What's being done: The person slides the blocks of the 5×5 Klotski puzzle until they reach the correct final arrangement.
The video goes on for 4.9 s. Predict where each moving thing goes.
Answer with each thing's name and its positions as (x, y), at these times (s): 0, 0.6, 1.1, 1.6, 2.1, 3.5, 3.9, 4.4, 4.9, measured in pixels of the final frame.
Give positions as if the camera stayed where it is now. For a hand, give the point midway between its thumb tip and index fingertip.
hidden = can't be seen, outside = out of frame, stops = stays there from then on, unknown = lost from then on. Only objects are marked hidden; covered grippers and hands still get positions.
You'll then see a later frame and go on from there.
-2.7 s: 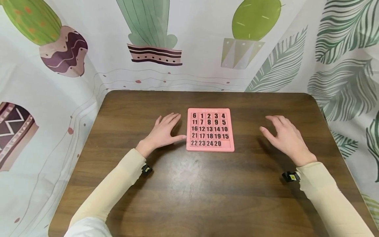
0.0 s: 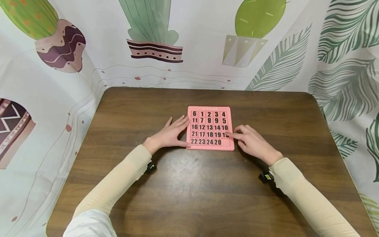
right hand: (233, 137) (234, 137) (234, 135) (233, 131) (232, 122) (230, 119) (226, 120) (219, 132) (207, 148)

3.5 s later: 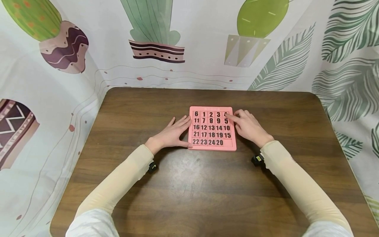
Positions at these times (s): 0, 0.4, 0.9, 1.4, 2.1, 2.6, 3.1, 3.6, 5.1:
pink number 22 tile: (196, 142) (196, 142) (196, 142) (196, 142) (196, 142) (200, 142) (203, 142) stops
pink number 23 tile: (204, 142) (204, 142) (204, 142) (204, 142) hidden hidden (211, 142) stops
pink number 20 tile: (220, 143) (220, 143) (220, 143) hidden hidden (225, 142) (228, 142) stops
right hand: (232, 119) (228, 121) (221, 132) (208, 149) (200, 152) (204, 152) (205, 149) (207, 149) (200, 148)

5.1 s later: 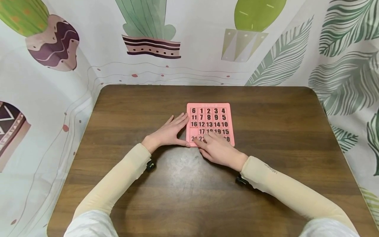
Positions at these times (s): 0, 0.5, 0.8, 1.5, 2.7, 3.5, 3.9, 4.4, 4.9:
pink number 16 tile: (194, 124) (194, 124) (194, 124) (194, 131) stops
pink number 11 tile: (194, 117) (194, 117) (194, 117) (194, 117) (194, 118) (194, 123) stops
right hand: (197, 146) (197, 132) (196, 130) (196, 137) (197, 124) (197, 129) (197, 130) (197, 119) (195, 119)

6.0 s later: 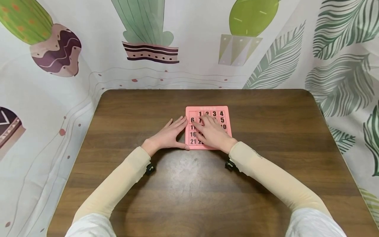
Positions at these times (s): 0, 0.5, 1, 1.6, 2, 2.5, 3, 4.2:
pink number 1 tile: (200, 114) (200, 114) (200, 114) (200, 114) (200, 114) (195, 114) hidden (192, 114)
right hand: (195, 128) (205, 124) (224, 120) (220, 120) (203, 121) (197, 121) unknown

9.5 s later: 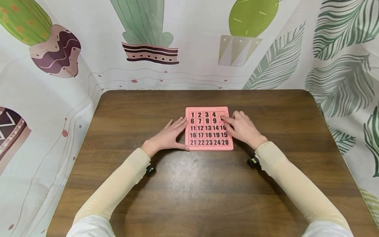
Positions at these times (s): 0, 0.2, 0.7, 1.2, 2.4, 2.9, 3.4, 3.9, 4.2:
pink number 9 tile: (214, 121) (214, 121) (214, 121) (215, 121) (221, 121) (222, 121) (222, 121) hidden hidden
right hand: (225, 121) (224, 119) (224, 117) (221, 123) (226, 124) (228, 124) (224, 123) (214, 125) (212, 126)

